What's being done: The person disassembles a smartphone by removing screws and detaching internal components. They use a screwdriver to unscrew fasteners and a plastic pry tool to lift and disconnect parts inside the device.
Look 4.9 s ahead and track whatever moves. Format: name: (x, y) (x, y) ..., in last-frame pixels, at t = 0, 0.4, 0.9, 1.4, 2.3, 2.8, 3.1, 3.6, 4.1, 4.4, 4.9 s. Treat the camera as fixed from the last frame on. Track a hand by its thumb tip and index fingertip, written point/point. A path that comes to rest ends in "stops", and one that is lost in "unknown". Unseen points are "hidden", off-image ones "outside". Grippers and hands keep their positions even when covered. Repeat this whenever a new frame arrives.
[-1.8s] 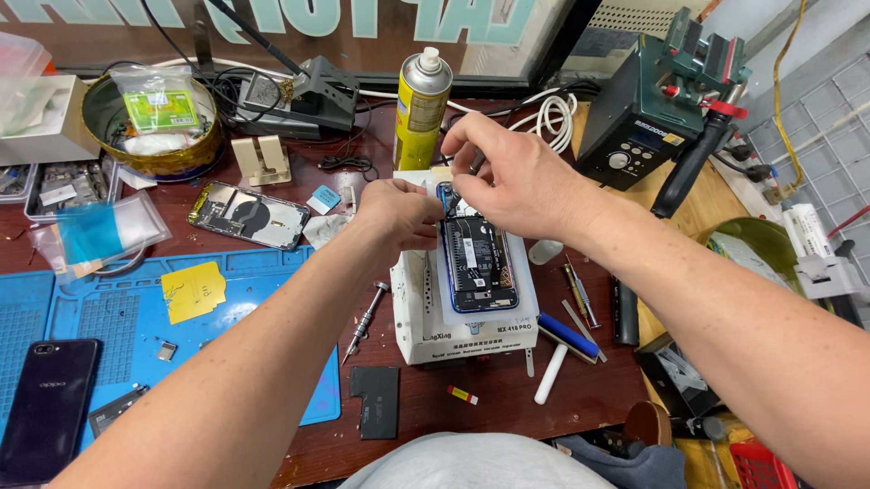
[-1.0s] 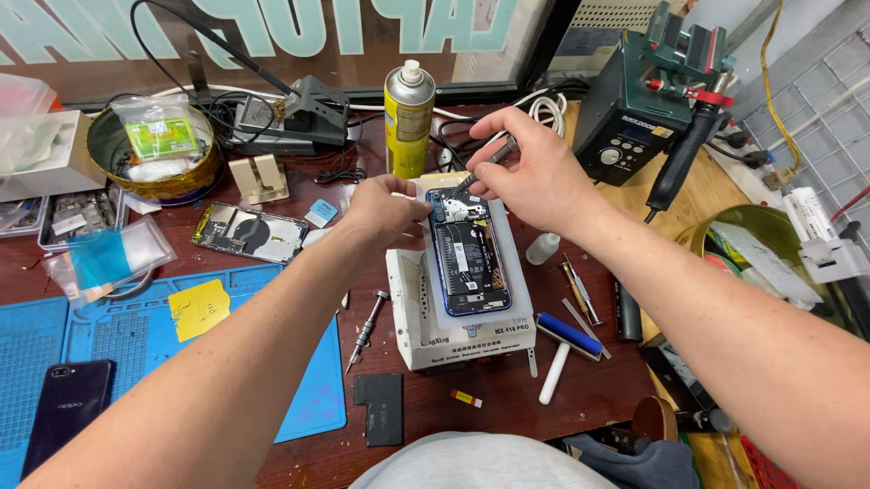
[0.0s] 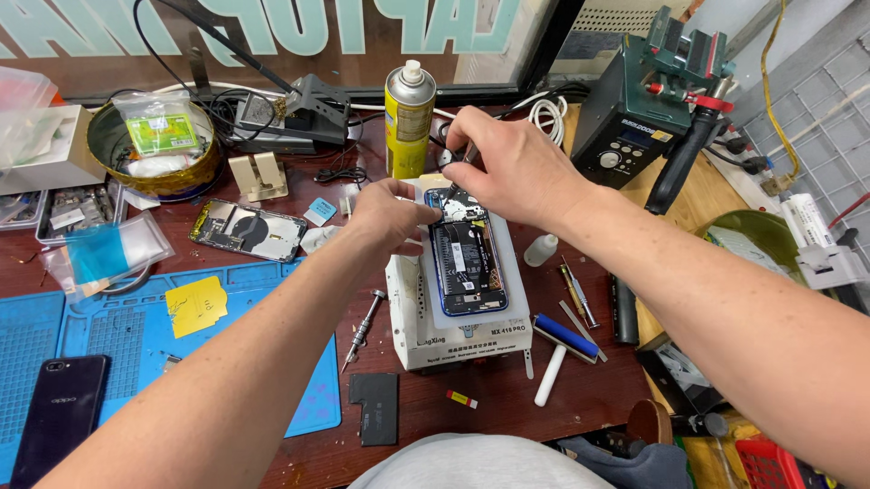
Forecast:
silver precision screwdriver: (464, 166) (458, 160) (460, 157) (504, 137) (552, 232) (547, 239) (542, 240) (549, 244) (546, 247) (542, 244) (543, 231)
left hand: (440, 215)/(423, 200) (441, 216)/(423, 201) (442, 216)/(422, 202) (438, 214)/(441, 189) (468, 195)/(465, 184) (472, 208)/(458, 189) (473, 207)/(459, 187) (472, 205)/(458, 189) (471, 217)/(461, 189) (472, 216)/(470, 185) (473, 217)/(480, 195)
right hand: (458, 170)/(458, 142) (451, 167)/(452, 136) (445, 162)/(448, 129) (493, 137)/(494, 107) (493, 204)/(492, 200) (492, 212)/(492, 210) (492, 206)/(496, 208) (494, 223)/(490, 209) (492, 220)/(488, 208) (487, 217)/(486, 208) (489, 209)/(495, 204)

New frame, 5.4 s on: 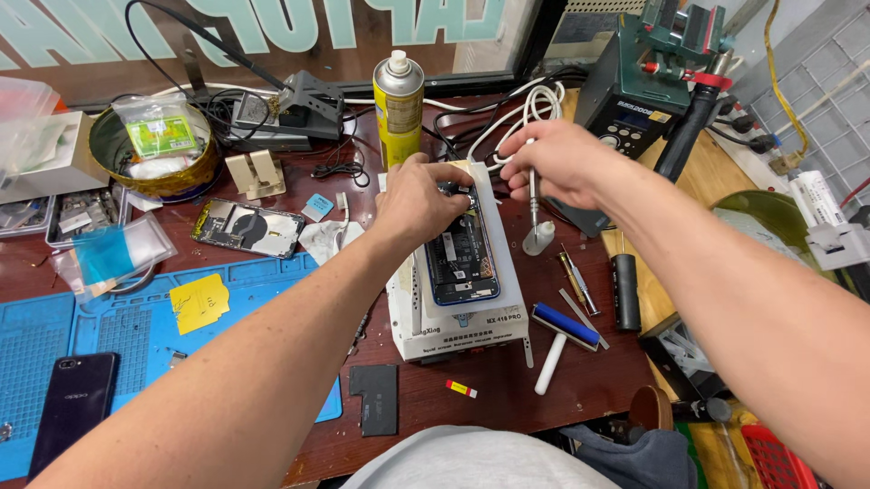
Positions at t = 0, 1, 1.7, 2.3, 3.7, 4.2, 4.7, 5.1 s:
silver precision screwdriver: (533, 194) (540, 225) (522, 140) (507, 148) (501, 155) (498, 160) (489, 150) (491, 161)
right hand: (508, 163)/(500, 157) (483, 200)/(487, 195) (518, 108)/(518, 118) (507, 111)/(508, 117) (499, 122)/(505, 125) (491, 145)/(493, 134) (482, 152)/(477, 125) (485, 158)/(478, 138)

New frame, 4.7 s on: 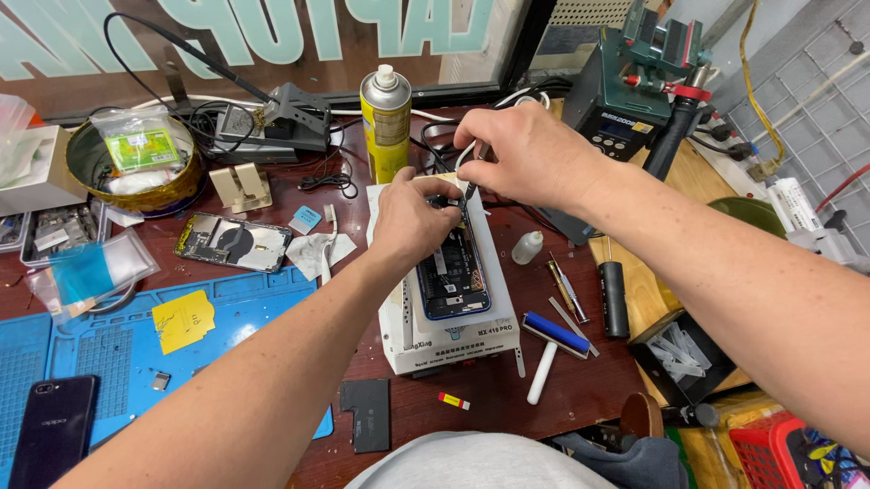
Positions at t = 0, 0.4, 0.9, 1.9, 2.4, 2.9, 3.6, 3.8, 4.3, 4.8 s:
silver precision screwdriver: (476, 168) (477, 179) (474, 178) (489, 172) (492, 174) (512, 175) (512, 187) stops
right hand: (469, 170)/(463, 143) (472, 177)/(464, 157) (468, 182)/(466, 160) (490, 174)/(486, 153) (490, 177)/(488, 157) (513, 167)/(515, 146) (512, 182)/(514, 159) stops

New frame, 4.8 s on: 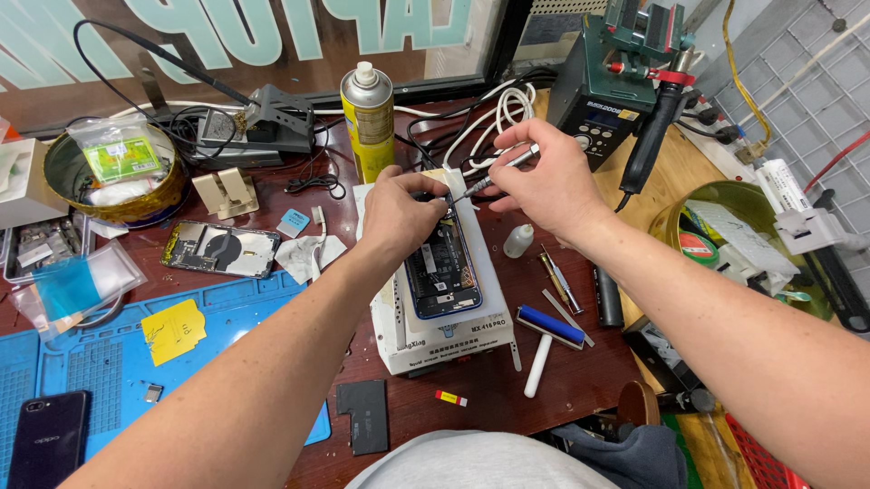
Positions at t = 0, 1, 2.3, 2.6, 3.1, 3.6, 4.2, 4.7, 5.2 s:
silver precision screwdriver: (496, 174) (490, 171) (469, 161) (462, 165) (451, 161) (455, 162) (455, 165) (499, 159) (514, 185)
right hand: (494, 170)/(495, 146) (490, 169)/(486, 145) (471, 164)/(458, 136) (462, 166)/(446, 142) (445, 175)/(448, 145) (451, 170)/(447, 144) (449, 170)/(445, 149) (495, 147)/(505, 139) (514, 170)/(519, 165)

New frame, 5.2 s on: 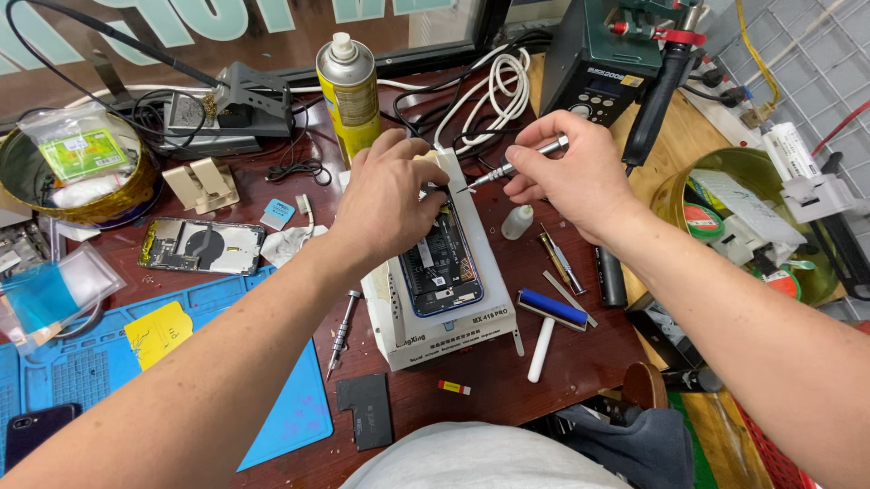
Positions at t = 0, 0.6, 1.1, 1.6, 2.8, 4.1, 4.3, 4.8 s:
left hand: (435, 201)/(441, 184) (439, 192)/(446, 185) (441, 189)/(441, 185) (396, 156)/(391, 157) (406, 180)/(420, 147) (420, 209)/(413, 163) (415, 211)/(411, 166) (422, 209)/(420, 185)
right hand: (514, 150)/(519, 144) (506, 158)/(511, 154) (508, 165)/(511, 164) (516, 163)/(520, 162) (473, 196)/(475, 190) (456, 200)/(458, 195) (450, 190)/(453, 185) (456, 194)/(446, 176)

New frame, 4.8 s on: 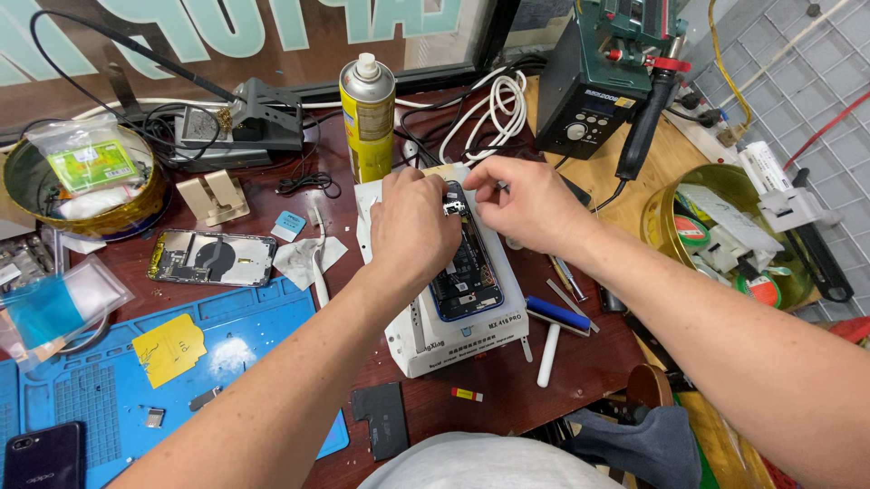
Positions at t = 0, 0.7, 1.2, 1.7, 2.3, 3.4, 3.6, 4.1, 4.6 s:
silver precision screwdriver: hidden hidden (491, 178) (501, 204) (499, 205) (526, 147) (480, 165) (448, 176) (419, 173)
left hand: (446, 221)/(444, 198) (458, 226)/(436, 175) (452, 227)/(425, 173) (457, 228)/(430, 178) (474, 222)/(451, 206) (413, 234)/(395, 210) (416, 240)/(397, 210) (420, 239)/(401, 203) (419, 236)/(402, 202)
right hand: (480, 207)/(470, 189) (478, 210)/(449, 195) (479, 197)/(464, 179) (489, 218)/(477, 200) (479, 206)/(477, 194) (528, 109)/(523, 112) (476, 155)/(475, 126) (435, 174)/(431, 149) (415, 186)/(399, 175)

